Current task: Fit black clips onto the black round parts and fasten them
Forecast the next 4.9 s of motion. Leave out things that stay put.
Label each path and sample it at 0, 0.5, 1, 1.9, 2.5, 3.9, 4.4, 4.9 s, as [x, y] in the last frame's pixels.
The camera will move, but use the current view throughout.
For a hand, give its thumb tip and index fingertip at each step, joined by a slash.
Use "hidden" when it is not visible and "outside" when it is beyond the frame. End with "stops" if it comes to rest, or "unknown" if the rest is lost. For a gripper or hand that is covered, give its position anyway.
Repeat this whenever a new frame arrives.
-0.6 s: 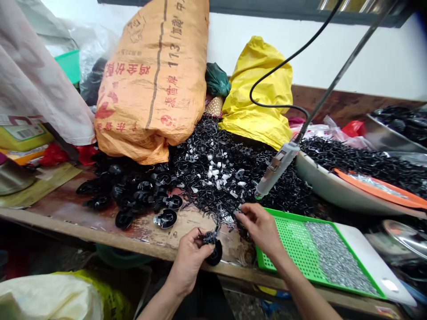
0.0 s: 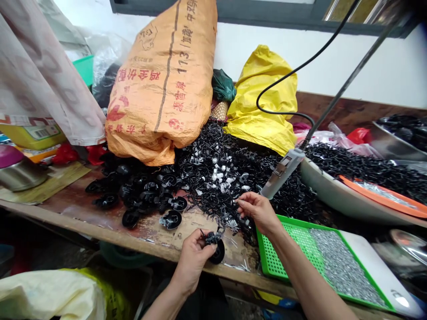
black round plastic shell: [216, 250] [213, 243] [218, 251] [211, 244] [211, 244] [208, 244] [194, 232] [200, 240]
thin black plastic clip: [236, 204] [223, 235] [222, 242] hidden hidden hidden hidden hidden
black plastic cover piece: hidden hidden hidden hidden hidden [232, 189] [240, 228] [232, 238]
left hand: [217, 244]/[214, 237] [212, 235]/[206, 230] [219, 244]/[215, 235] [215, 239]/[212, 229] [214, 242]/[214, 232] [209, 239]/[207, 228] [192, 226]/[188, 220] [201, 233]/[198, 225]
right hand: [238, 201]/[241, 202] [229, 246]/[224, 243] [238, 257]/[223, 250] [242, 197]/[234, 193] [239, 185]/[238, 181] [229, 195]/[230, 184] [236, 232]/[228, 225] [241, 239]/[229, 239]

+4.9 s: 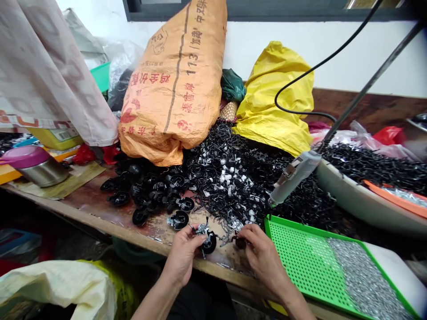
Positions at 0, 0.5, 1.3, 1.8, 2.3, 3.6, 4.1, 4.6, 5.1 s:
black round plastic shell: [207, 242] [189, 233] [197, 236] [213, 250] [218, 254] [223, 259] [220, 227] [223, 234] [226, 235]
black plastic cover piece: [240, 242] [208, 251] [229, 233] [217, 247] [219, 250] hidden hidden hidden hidden
left hand: [208, 235]/[205, 227] [188, 227]/[184, 220] [197, 227]/[194, 218] [219, 247]/[223, 231] [226, 260]/[229, 239] [227, 274]/[235, 260] [225, 233]/[223, 218] [230, 235]/[223, 219] [231, 235]/[225, 220]
right hand: [250, 244]/[237, 242] [218, 245]/[199, 229] [227, 236]/[226, 228] [220, 259]/[216, 238] [224, 263]/[219, 245] [233, 262]/[230, 271] [246, 249]/[249, 258] [237, 258]/[237, 265] [233, 270]/[237, 285]

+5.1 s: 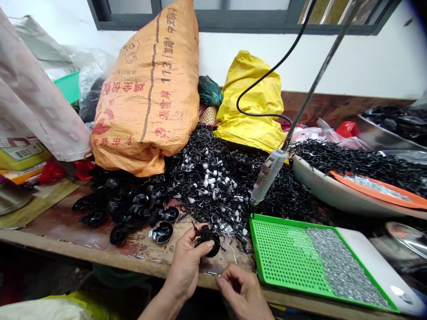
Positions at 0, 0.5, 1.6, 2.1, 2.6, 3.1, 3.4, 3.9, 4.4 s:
black round plastic shell: [209, 242] [241, 283] [254, 289] [254, 289] [256, 285] [251, 283] [254, 292] [248, 281] [250, 281]
grey corded electric screwdriver: [269, 175] hidden [356, 216] [358, 222] [418, 237] [378, 256] [403, 284] [364, 217] [359, 220]
left hand: [214, 241]/[208, 226] [249, 298]/[246, 264] [259, 291]/[259, 271] [260, 285]/[256, 268] [263, 279]/[257, 264] [260, 279]/[256, 265] [263, 294]/[261, 278] [257, 278]/[251, 262] [258, 276]/[251, 261]

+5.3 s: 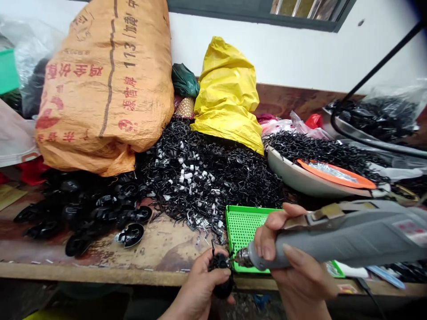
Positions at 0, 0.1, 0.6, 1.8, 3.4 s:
black round plastic shell: [222, 276] [221, 275] [221, 277] [212, 264] [217, 279]
grey corded electric screwdriver: [334, 238] [328, 241] [308, 257] [303, 198] [297, 287]
left hand: [231, 270]/[228, 257] [231, 270]/[228, 258] [236, 278]/[229, 266] [221, 258]/[217, 244] [227, 286]/[225, 266]
right hand: [294, 243]/[295, 208] [285, 246]/[287, 210] [259, 265]/[264, 241] [276, 198]/[285, 185] [272, 315]/[263, 300]

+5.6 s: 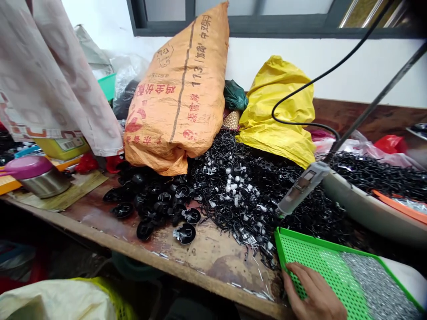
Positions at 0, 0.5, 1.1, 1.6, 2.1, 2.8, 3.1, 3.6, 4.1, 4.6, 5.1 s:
small white and black gearbox: hidden hidden hidden hidden [248, 265] [237, 280] [233, 276] [226, 267] [230, 267] [228, 218] [224, 207]
right hand: [287, 276]/[286, 267] [286, 274]/[286, 267] [287, 273]/[285, 266] [289, 273]/[285, 267] [267, 283]/[265, 261] [238, 296]/[244, 293] [236, 295]/[232, 276] [244, 278]/[238, 266] [242, 224]/[233, 218] [251, 218]/[243, 217] [258, 240]/[259, 247]

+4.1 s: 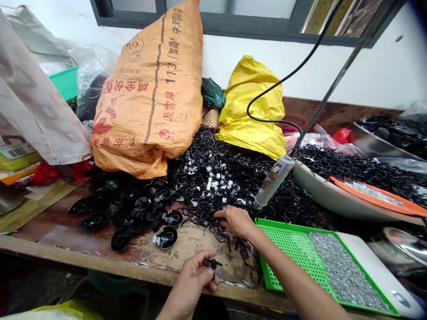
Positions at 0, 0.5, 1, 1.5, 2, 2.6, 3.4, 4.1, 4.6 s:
small white and black gearbox: [211, 264] [209, 216] [206, 205] [205, 213] [214, 230] [216, 248] [222, 253] [220, 256] [220, 258]
left hand: [214, 266]/[216, 252] [214, 219]/[213, 212] [212, 204]/[212, 200] [209, 218]/[209, 209] [217, 234]/[216, 224] [220, 251]/[218, 238] [225, 259]/[228, 247] [225, 261]/[227, 252] [224, 264]/[226, 256]
right hand: [224, 220]/[215, 215] [232, 213]/[225, 213] [239, 233]/[240, 239] [239, 233]/[239, 239] [232, 235]/[234, 243] [234, 235]/[235, 241] [234, 257]/[226, 245] [233, 256]/[224, 246] [229, 258]/[223, 250]

